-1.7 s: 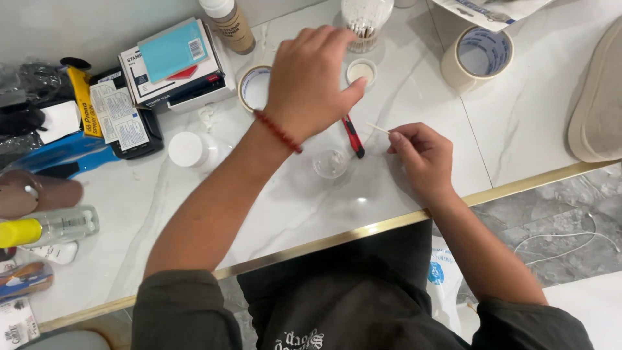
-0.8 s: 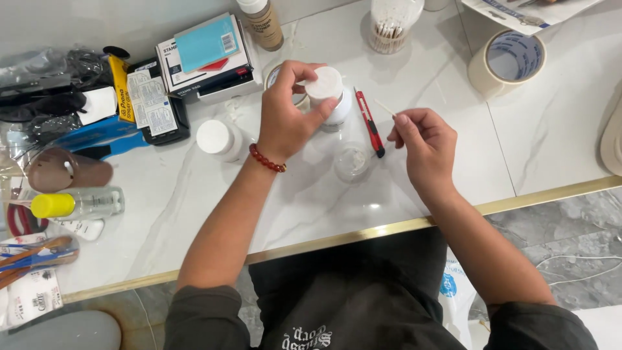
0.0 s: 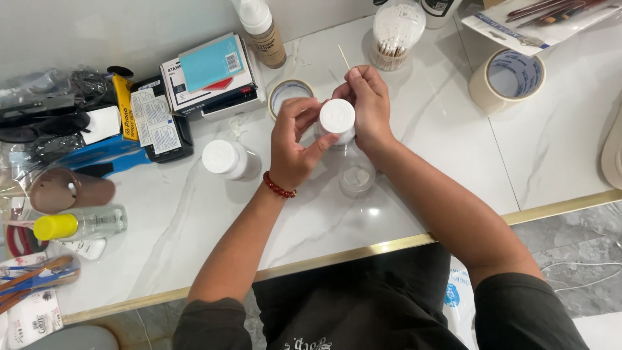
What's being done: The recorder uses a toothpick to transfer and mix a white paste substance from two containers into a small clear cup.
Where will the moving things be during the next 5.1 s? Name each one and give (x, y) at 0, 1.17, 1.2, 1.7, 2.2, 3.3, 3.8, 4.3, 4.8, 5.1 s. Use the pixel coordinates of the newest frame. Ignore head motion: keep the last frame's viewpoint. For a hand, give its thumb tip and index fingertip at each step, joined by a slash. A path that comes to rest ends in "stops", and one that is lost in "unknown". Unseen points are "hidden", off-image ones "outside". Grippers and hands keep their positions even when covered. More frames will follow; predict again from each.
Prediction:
thin wooden swab stick: (345, 58) (350, 56) (349, 57) (350, 41) (366, 56) (237, 172) (242, 222) (252, 214) (261, 207) (263, 145)
white bottle with dark label: (336, 134) (338, 119) (338, 121) (329, 103) (317, 86) stops
white screw cap of dark-label bottle: (337, 116) (341, 101) (341, 103) (315, 66) stops
white bottle with red label: (236, 162) (236, 162) (236, 162) (236, 162) (236, 162) (267, 178) (310, 217) (286, 186) stops
white screw cap of red-label bottle: (220, 157) (220, 157) (220, 157) (220, 157) (220, 157) (257, 170) (267, 171) (279, 172) (292, 173) (288, 176)
left hand: (340, 138)/(319, 103) (357, 119)/(317, 72) (358, 118)/(319, 72) (348, 162)/(329, 124) outside (288, 171)/(254, 158) (335, 228)/(322, 180) (331, 181)/(291, 154) (328, 206)/(307, 180) (323, 188)/(292, 167)
right hand: (355, 70)/(348, 77) (361, 70)/(355, 78) (361, 70)/(355, 78) (356, 55)/(351, 64) (377, 68)/(371, 73) (263, 160)/(262, 157) (262, 201)/(269, 197) (274, 148)/(282, 147) (281, 196)/(288, 196) (283, 154)/(287, 154)

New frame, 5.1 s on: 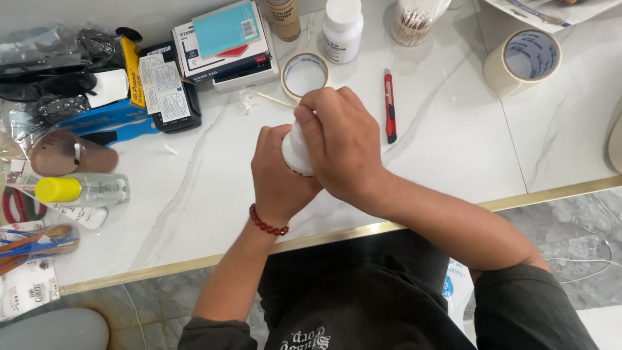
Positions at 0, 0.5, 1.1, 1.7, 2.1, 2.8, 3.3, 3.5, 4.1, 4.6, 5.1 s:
thin wooden swab stick: (277, 101) (265, 150) (385, 23) (451, 51) (414, 120) (356, 162) (355, 168) (359, 167) (356, 155) (363, 160) (365, 157)
white bottle with red label: (297, 156) (299, 164) (324, 157) (307, 165) (309, 160) (312, 153) (314, 149) (311, 146) (317, 147) (317, 149) (322, 153)
white screw cap of red-label bottle: (302, 136) (326, 129) (355, 121) (433, 112) (428, 122) stops
left hand: (330, 157)/(301, 133) (334, 156)/(314, 142) (345, 168)/(316, 133) (320, 168)/(308, 137) (320, 160)/(309, 131) (320, 144)/(319, 132) (316, 143)/(319, 128) (304, 142)/(316, 126) (309, 145)/(325, 131) (311, 145)/(328, 131) (330, 162)/(319, 126)
right hand: (298, 113)/(302, 114) (287, 147)/(295, 146) (396, 48)/(383, 57) (462, 62)/(454, 71) (435, 122)/(436, 127) (376, 163)/(377, 157) (371, 167)/(372, 163) (375, 164)/(377, 162) (373, 161)/(371, 154) (380, 159)/(382, 155) (381, 155)/(383, 153)

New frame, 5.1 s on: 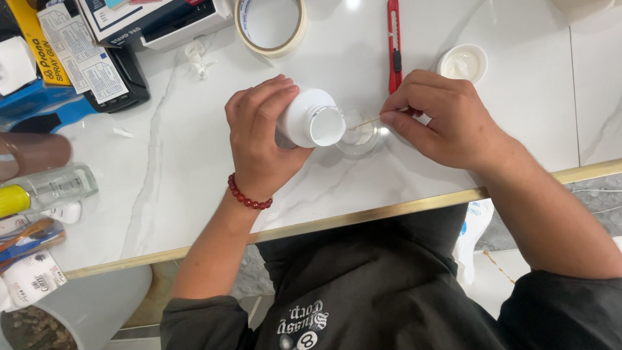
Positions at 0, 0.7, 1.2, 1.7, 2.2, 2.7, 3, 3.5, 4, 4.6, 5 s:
thin wooden swab stick: (364, 122) (365, 124) (363, 124) (370, 116) (376, 120) (373, 123) (373, 118) (409, 70) (515, 13) (569, 26) (580, 25)
white bottle with red label: (310, 118) (308, 119) (263, 118) (213, 121) stops
small clear plastic cup: (358, 134) (358, 134) (358, 134) (358, 134) (354, 134) (340, 136) (343, 133) (347, 121) (367, 125) (377, 115) (377, 115)
left hand: (322, 128)/(296, 91) (328, 141)/(293, 92) (296, 137)/(246, 97) (302, 173)/(243, 166) (367, 155)/(344, 81) (356, 160)/(330, 84) (350, 156)/(333, 90) (352, 151)/(322, 74) (364, 144)/(362, 99) (419, 131)/(430, 46) (443, 96)/(470, 39)
right hand: (387, 118)/(390, 116) (386, 121)/(391, 118) (384, 122)/(386, 117) (397, 115)/(395, 109) (402, 117)/(400, 111) (399, 114)/(396, 114) (393, 108)/(392, 107) (432, 66)/(430, 75) (543, 18)/(533, 29) (597, 39)/(579, 51) (602, 46)/(588, 54)

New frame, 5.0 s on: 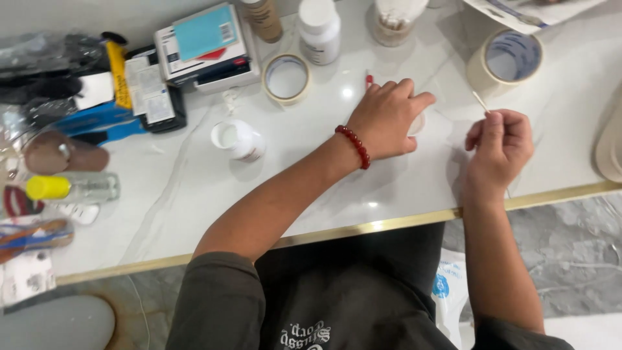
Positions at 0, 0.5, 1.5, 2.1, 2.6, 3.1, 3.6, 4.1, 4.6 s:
thin wooden swab stick: (480, 102) (402, 122) hidden (191, 121) (189, 121) (185, 129) (207, 135) (348, 100) (461, 72)
white bottle with red label: (238, 140) (238, 140) (250, 144) (257, 151) (256, 151) (260, 160) (278, 163) (333, 101) (390, 55)
white screw cap of red-label bottle: (415, 122) (202, 122) hidden (239, 131) hidden hidden hidden (344, 85) (398, 34)
left hand: (405, 141)/(418, 105) (198, 124)/(187, 105) (270, 160)/(240, 122) (285, 165)/(250, 129) (288, 165)/(244, 129) (293, 165)/(242, 146) (310, 172)/(265, 144) (355, 118)/(319, 79) (404, 78)/(371, 39)
right hand: (494, 114)/(489, 119) (418, 121)/(415, 133) (200, 116)/(203, 113) (208, 123)/(214, 124) (203, 112)/(212, 111) (200, 135)/(206, 136) (226, 132)/(230, 133) outside/(395, 17) (481, 81)/(471, 87)

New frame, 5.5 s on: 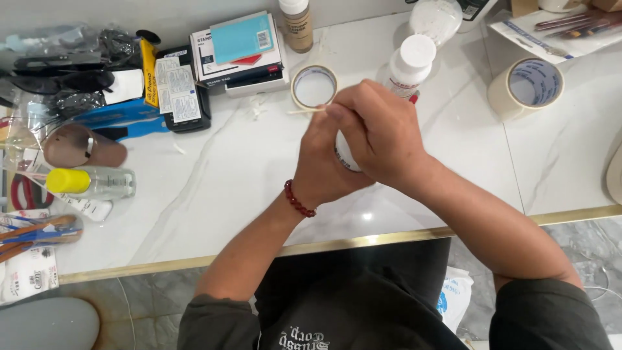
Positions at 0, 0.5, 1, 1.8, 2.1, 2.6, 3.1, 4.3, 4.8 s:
thin wooden swab stick: (307, 110) (321, 125) (296, 128) (328, 75) (396, 50) (458, 92) (470, 106) (430, 134) (408, 153)
white bottle with dark label: (348, 151) (350, 159) (329, 155) (350, 138) (348, 156) (341, 162) (338, 152) stops
white screw cap of dark-label bottle: (352, 91) (354, 135) hidden hidden (388, 114) (450, 143) (426, 151) stops
left hand: (382, 159)/(363, 113) (366, 199)/(364, 149) (349, 186)/(340, 132) (373, 158)/(358, 116) (350, 192)/(367, 144) (345, 172)/(353, 137) (332, 138)/(355, 127) (335, 143)/(362, 135) (337, 152)/(361, 133)
right hand: (335, 101)/(343, 105) (333, 121)/(334, 129) (310, 124)/(317, 130) (359, 72)/(360, 84) (425, 56)/(411, 66) (478, 95)/(467, 105) (488, 112)/(477, 121) (455, 128)/(453, 136) (427, 160)/(426, 154)

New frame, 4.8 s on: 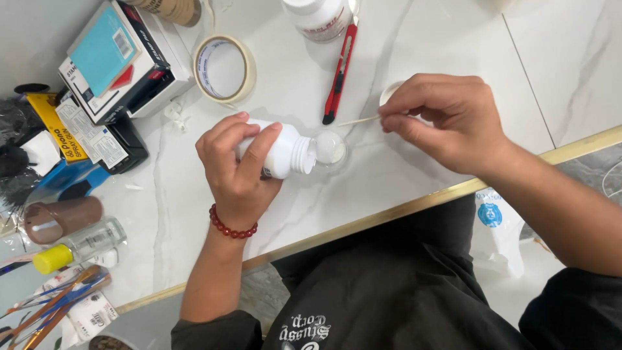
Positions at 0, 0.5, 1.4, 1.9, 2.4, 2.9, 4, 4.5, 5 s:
thin wooden swab stick: (360, 121) (321, 144) (324, 131) (326, 126) (326, 128) (330, 129) (325, 136) (323, 133) (334, 143)
white bottle with dark label: (274, 150) (273, 153) (276, 143) (280, 139) (279, 137) (280, 138) (272, 135) (278, 136) (273, 137)
left hand: (279, 146)/(281, 128) (276, 146)/(279, 132) (277, 137)/(286, 123) (274, 129)/(293, 119) (273, 128)/(295, 118) (274, 128)/(296, 121) (280, 127)/(291, 127) (286, 130)/(293, 125) (280, 127)/(289, 127)
right hand: (390, 119)/(386, 112) (348, 146)/(341, 140) (352, 131)/(341, 124) (353, 131)/(342, 120) (349, 134)/(340, 121) (354, 131)/(348, 120) (353, 138)/(347, 127) (347, 136)/(336, 124) (359, 142)/(354, 132)

